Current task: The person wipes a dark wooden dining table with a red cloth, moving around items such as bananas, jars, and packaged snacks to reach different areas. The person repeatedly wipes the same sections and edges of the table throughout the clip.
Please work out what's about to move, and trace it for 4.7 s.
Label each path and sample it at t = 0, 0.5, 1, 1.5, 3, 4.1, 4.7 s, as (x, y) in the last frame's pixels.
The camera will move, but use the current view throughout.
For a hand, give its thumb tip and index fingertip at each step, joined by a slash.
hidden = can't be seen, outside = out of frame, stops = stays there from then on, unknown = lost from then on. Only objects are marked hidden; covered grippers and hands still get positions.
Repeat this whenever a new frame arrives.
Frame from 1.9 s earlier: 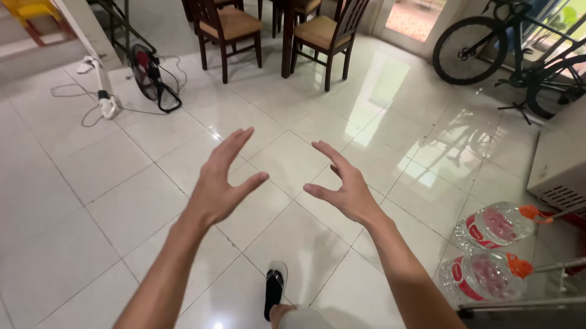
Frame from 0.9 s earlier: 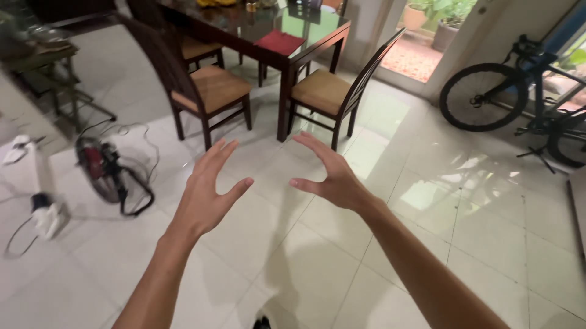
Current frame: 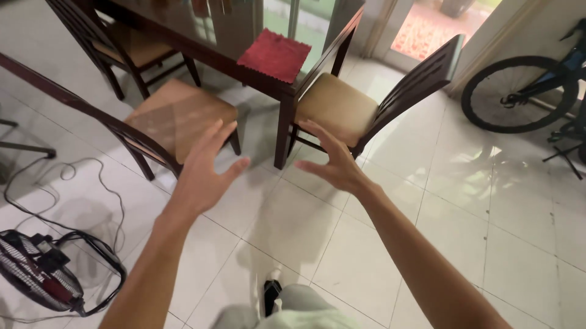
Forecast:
red cloth with zigzag edges: (274, 56) (274, 56) (274, 56) (279, 50) (336, 6) (276, 61) (304, 35)
left hand: (251, 160)/(236, 123) (226, 50)/(222, 33) (252, 39)/(253, 30) (276, 44)/(277, 35) (333, 1)/outside (265, 59)/(268, 42) (303, 23)/(307, 14)
right hand: (293, 165)/(300, 120) (245, 61)/(254, 37) (250, 40)/(260, 32) (275, 38)/(281, 36) (333, 2)/(341, 0) (268, 61)/(281, 50) (303, 24)/(311, 16)

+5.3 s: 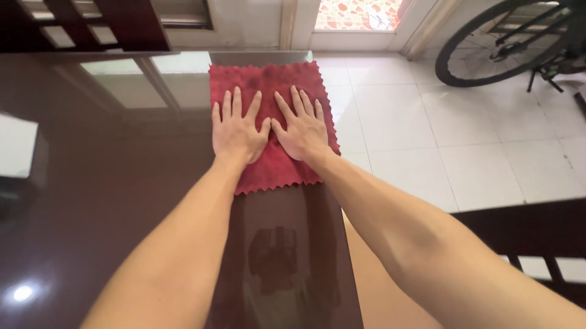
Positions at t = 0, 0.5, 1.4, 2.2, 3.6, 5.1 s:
red cloth with zigzag edges: (271, 123) (271, 105) outside outside (153, 323) (162, 166)
left hand: (268, 121)/(259, 95) (269, 99)/(259, 77) outside outside (149, 322)/(140, 275) (153, 169)/(149, 134)
right hand: (272, 121)/(276, 95) (272, 99)/(277, 76) outside outside (154, 328)/(168, 281) (158, 168)/(167, 133)

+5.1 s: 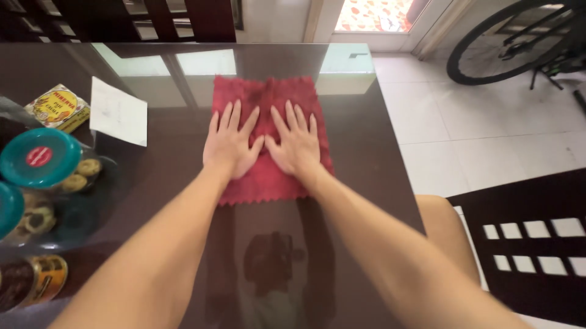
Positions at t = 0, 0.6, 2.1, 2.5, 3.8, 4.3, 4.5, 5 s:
red cloth with zigzag edges: (268, 137) outside hidden hidden outside (262, 235) (260, 147) (259, 91)
left hand: (264, 139)/(257, 110) outside unknown
right hand: (266, 139)/(273, 109) outside unknown

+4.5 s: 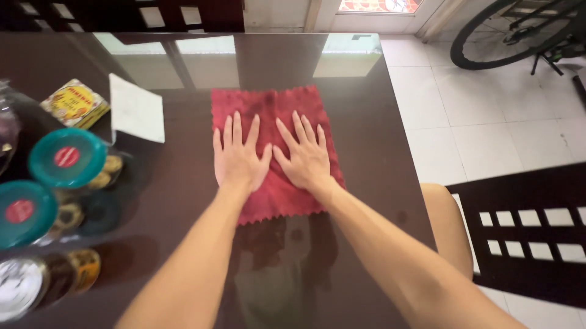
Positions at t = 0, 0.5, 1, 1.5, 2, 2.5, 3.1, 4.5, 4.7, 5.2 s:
red cloth with zigzag edges: (274, 151) (270, 92) (266, 230) outside outside outside outside outside outside outside
left hand: (270, 147)/(256, 118) (268, 90)/(256, 66) (263, 232)/(249, 196) outside outside outside outside outside outside outside
right hand: (274, 150)/(276, 121) (270, 88)/(274, 63) (267, 226)/(274, 191) outside outside outside outside outside outside outside

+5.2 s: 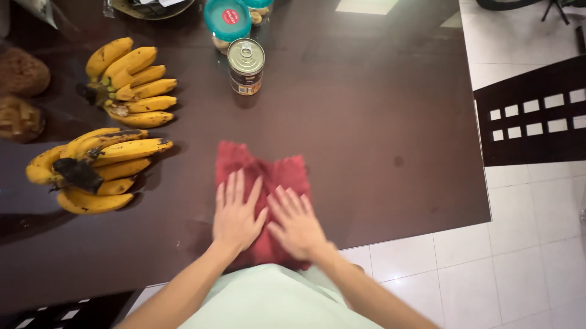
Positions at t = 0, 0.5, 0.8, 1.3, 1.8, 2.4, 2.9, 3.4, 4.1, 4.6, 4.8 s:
red cloth with zigzag edges: (264, 207) (206, 227) (133, 261) (74, 267) (170, 229) (408, 179) (415, 171) (445, 94) (445, 4) (466, 81) (454, 34)
left hand: (265, 208)/(258, 178) (206, 236)/(185, 209) (129, 281)/(93, 271) (69, 281)/(24, 274) (188, 248)/(161, 223) (406, 188)/(405, 155) (410, 176)/(410, 143) (460, 94)/(457, 71) (467, 2)/outside (478, 84)/(476, 60) (469, 41)/(464, 18)
right hand: (268, 223)/(267, 196) (218, 249)/(198, 220) (149, 289)/(121, 276) (108, 279)/(69, 270) (206, 265)/(186, 236) (411, 206)/(414, 172) (425, 178)/(418, 147) (473, 77)/(477, 63) (480, 19)/(472, 16) (463, 18)/(453, 20) (469, 20)/(450, 27)

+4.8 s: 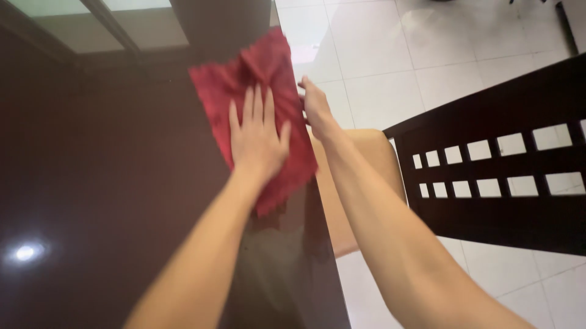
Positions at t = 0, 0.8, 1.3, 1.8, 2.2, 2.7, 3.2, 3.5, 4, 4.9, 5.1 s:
red cloth with zigzag edges: (256, 117) (240, 114) (234, 20) outside (237, 24) outside (214, 99) (215, 25) (105, 266) (177, 145) (171, 209)
left hand: (287, 123)/(267, 90) (279, 139)/(262, 103) (276, 32)/(256, 1) outside (279, 33)/(258, 1) outside (251, 107)/(231, 70) (247, 33)/(227, 1) (140, 273)/(101, 239) (214, 137)/(185, 107) (209, 205)/(182, 169)
right hand: (306, 80)/(293, 86) (276, 102)/(292, 70) (287, 84)/(297, 63) (285, 87)/(293, 65) (286, 89)/(293, 85) (283, 84)/(289, 67) (285, 87)/(290, 69) (286, 89)/(292, 73) (287, 90)/(293, 75) (280, 87)/(283, 64) (271, 105)/(280, 82)

